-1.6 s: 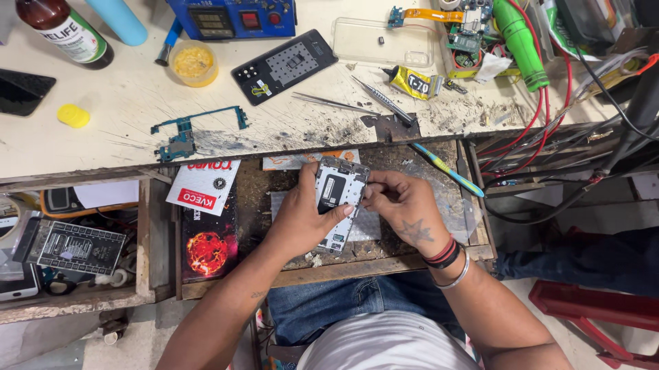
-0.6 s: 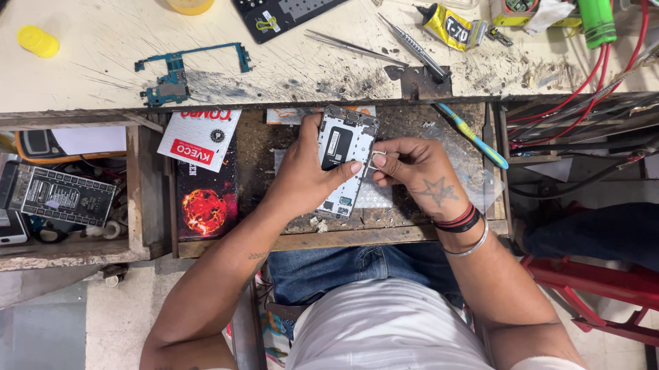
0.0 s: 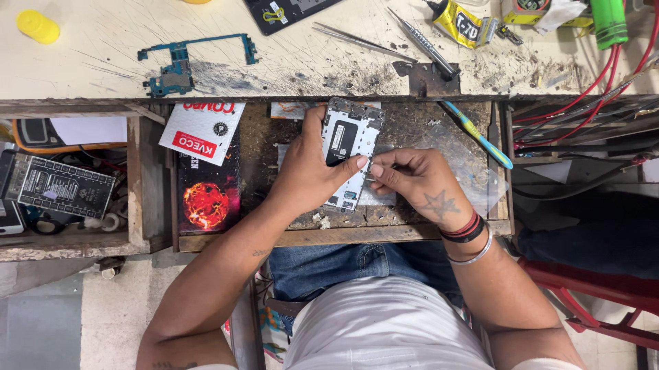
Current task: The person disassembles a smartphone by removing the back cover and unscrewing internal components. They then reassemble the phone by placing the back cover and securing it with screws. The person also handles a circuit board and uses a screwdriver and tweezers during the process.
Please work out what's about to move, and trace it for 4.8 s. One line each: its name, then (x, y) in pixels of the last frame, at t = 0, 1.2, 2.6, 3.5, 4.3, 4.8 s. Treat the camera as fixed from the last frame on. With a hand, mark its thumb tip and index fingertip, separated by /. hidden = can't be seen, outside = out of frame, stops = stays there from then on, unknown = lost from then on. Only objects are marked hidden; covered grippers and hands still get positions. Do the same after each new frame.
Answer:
smartphone body with battery and circuit board: (347, 154) (344, 152) (348, 150) (357, 182) (354, 182) (350, 188)
small silver SIM trays: (372, 171) (388, 161) outside stops
left hand: (365, 158)/(330, 107) (360, 153)/(323, 105) (361, 147)/(332, 99) (372, 166)/(386, 141) (369, 195)/(379, 146) (364, 200)/(378, 151)
right hand: (376, 170)/(370, 168) (393, 159)/(393, 160) unknown

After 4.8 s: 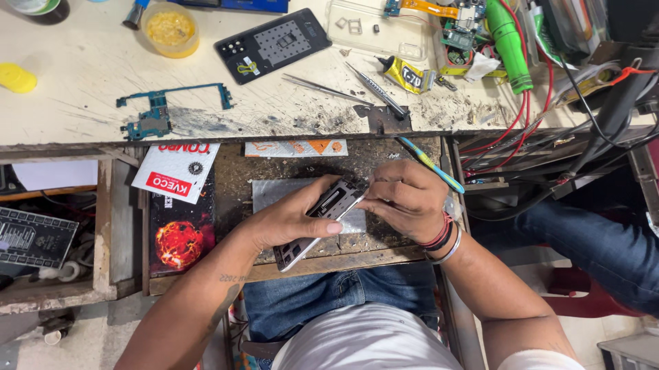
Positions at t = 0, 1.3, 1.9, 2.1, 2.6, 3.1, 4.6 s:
smartphone body with battery and circuit board: (322, 219) (318, 232) (317, 240) (315, 241) (326, 240) (337, 221) (320, 233)
silver phone back cover: hidden (319, 238) (318, 244) (316, 246) (328, 243) (340, 224) (324, 236)
left hand: (336, 229)/(346, 184) (323, 246)/(344, 208) (320, 250)/(344, 217) (319, 250)/(345, 211) (328, 254)/(353, 209) (328, 232)/(344, 200) (308, 240)/(338, 194)
right hand: (356, 206)/(372, 192) (352, 226)/(368, 200) (351, 231)/(367, 207) (353, 229)/(365, 207) (360, 230)/(374, 206) (360, 228)/(371, 201) (340, 240)/(348, 217)

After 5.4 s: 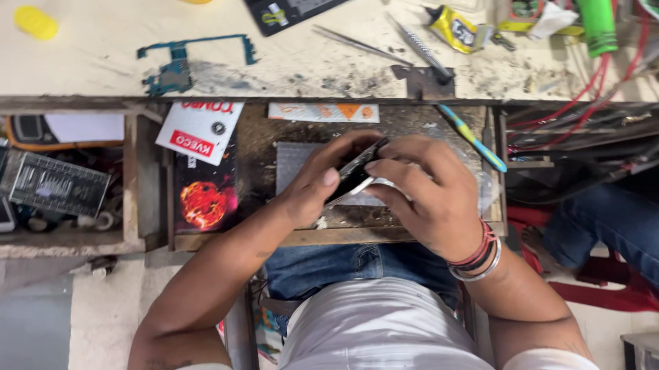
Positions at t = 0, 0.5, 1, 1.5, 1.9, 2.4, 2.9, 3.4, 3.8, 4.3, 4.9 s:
smartphone body with battery and circuit board: (353, 171) (301, 120) (281, 123) (277, 124) (284, 122) (280, 122) (272, 123) (266, 118) (285, 109) (271, 121) (261, 132)
silver phone back cover: (357, 186) (319, 155) (305, 158) (300, 159) (305, 160) (302, 160) (298, 160) (296, 156) (315, 148) (306, 153) (307, 157)
left hand: (331, 177)/(374, 140) (267, 146)/(349, 116) (235, 142)/(326, 114) (228, 143)/(323, 119) (236, 141)/(327, 117) (234, 141)/(328, 117) (224, 147)/(321, 118) (220, 147)/(316, 117) (239, 141)/(329, 104) (231, 152)/(320, 110) (226, 169)/(304, 106)
right hand: (369, 192)/(373, 167) (358, 185)/(377, 152) (339, 191)/(352, 175) (334, 192)/(350, 177) (335, 191)/(350, 181) (338, 192)/(350, 183) (337, 188)/(348, 181) (343, 179)/(351, 177) (363, 171)/(367, 168) (355, 174)/(362, 170) (351, 175)/(361, 170)

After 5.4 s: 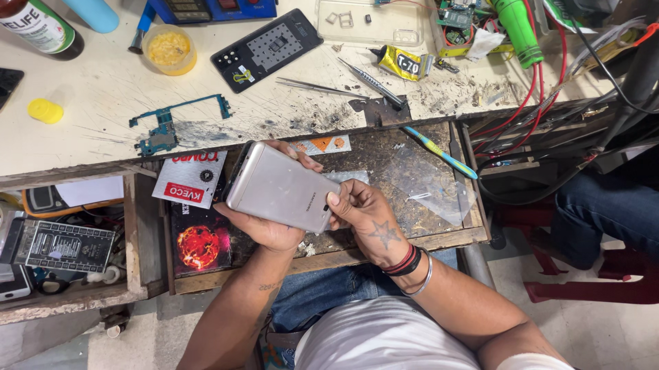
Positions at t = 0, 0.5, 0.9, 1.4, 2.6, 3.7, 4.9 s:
smartphone body with battery and circuit board: (236, 173) (238, 157) (276, 175) (278, 172) (278, 174) (281, 173) (276, 174)
silver phone back cover: (283, 188) (282, 176) (304, 162) (330, 138) (375, 71) (346, 10) (336, 22)
left hand: (212, 207)/(276, 146) (214, 189)/(268, 131) (218, 172)/(277, 129) (211, 164)/(270, 121) (209, 162)/(272, 122) (214, 157)/(278, 120) (184, 180)/(256, 124)
right hand: (333, 196)/(337, 204) (308, 233)/(320, 179) (338, 213)/(335, 170) (379, 179)/(352, 155) (428, 92)/(397, 100) (366, 30)/(352, 37) (323, 189)/(317, 185)

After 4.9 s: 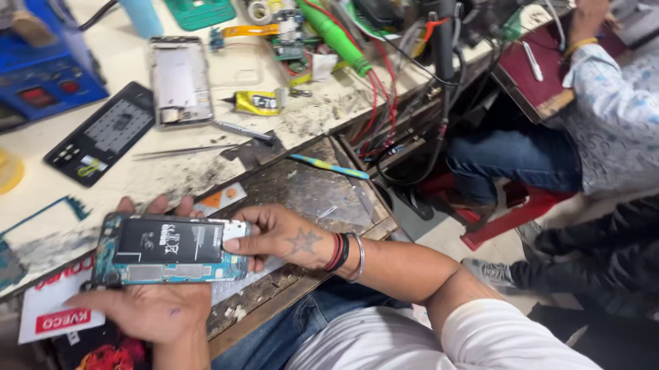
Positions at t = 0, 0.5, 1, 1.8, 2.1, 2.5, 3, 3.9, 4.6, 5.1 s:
smartphone body with battery and circuit board: (173, 250) (248, 231) (213, 237) (205, 237) (207, 234) (203, 240) (205, 239) (212, 231) (219, 222) (162, 224)
left hand: (57, 304)/(131, 207) (123, 252)/(228, 212) (172, 241)/(233, 217) (161, 247)/(204, 214) (169, 240)/(224, 220) (155, 246)/(217, 217) (156, 250)/(222, 215) (156, 237)/(235, 206) (165, 227)/(234, 197) (102, 251)/(178, 183)
right hand: (229, 245)/(225, 242) (231, 182)/(231, 190) (210, 191)/(197, 170) (234, 218)/(227, 206) (239, 208)/(233, 200) (234, 212)/(225, 211) (236, 212)/(228, 211) (242, 200)/(235, 192) (238, 204)/(234, 192) (238, 218)/(236, 207)

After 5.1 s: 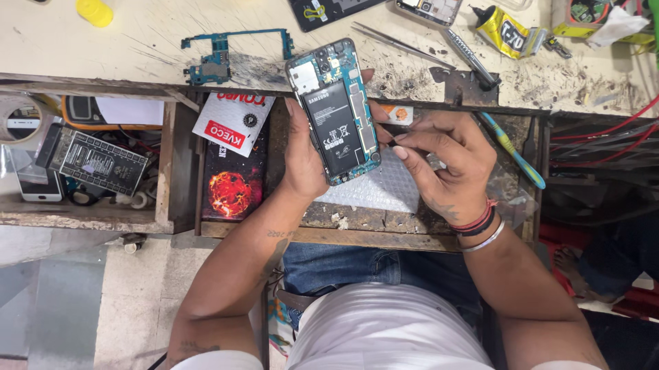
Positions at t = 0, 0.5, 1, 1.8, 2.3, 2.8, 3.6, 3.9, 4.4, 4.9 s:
smartphone body with battery and circuit board: (334, 112) (321, 108) (331, 112) (351, 120) (356, 124) (348, 121) (359, 126) (361, 129) (348, 122) (353, 126)
left hand: (284, 106)/(365, 80) (272, 104)/(350, 73) (291, 104)/(359, 71) (310, 101)/(378, 105) (317, 107)/(383, 118) (304, 104)/(374, 105) (320, 109)/(382, 120) (324, 114)/(384, 126) (305, 107)/(375, 105) (313, 108)/(380, 116)
right hand: (397, 150)/(405, 139) (426, 129)/(432, 125) (385, 161)/(378, 152) (391, 176)/(371, 167) (383, 177)/(373, 167) (380, 172)/(377, 165) (384, 179)/(372, 169) (382, 179)/(373, 172) (379, 173)/(381, 164) (390, 181)/(372, 175)

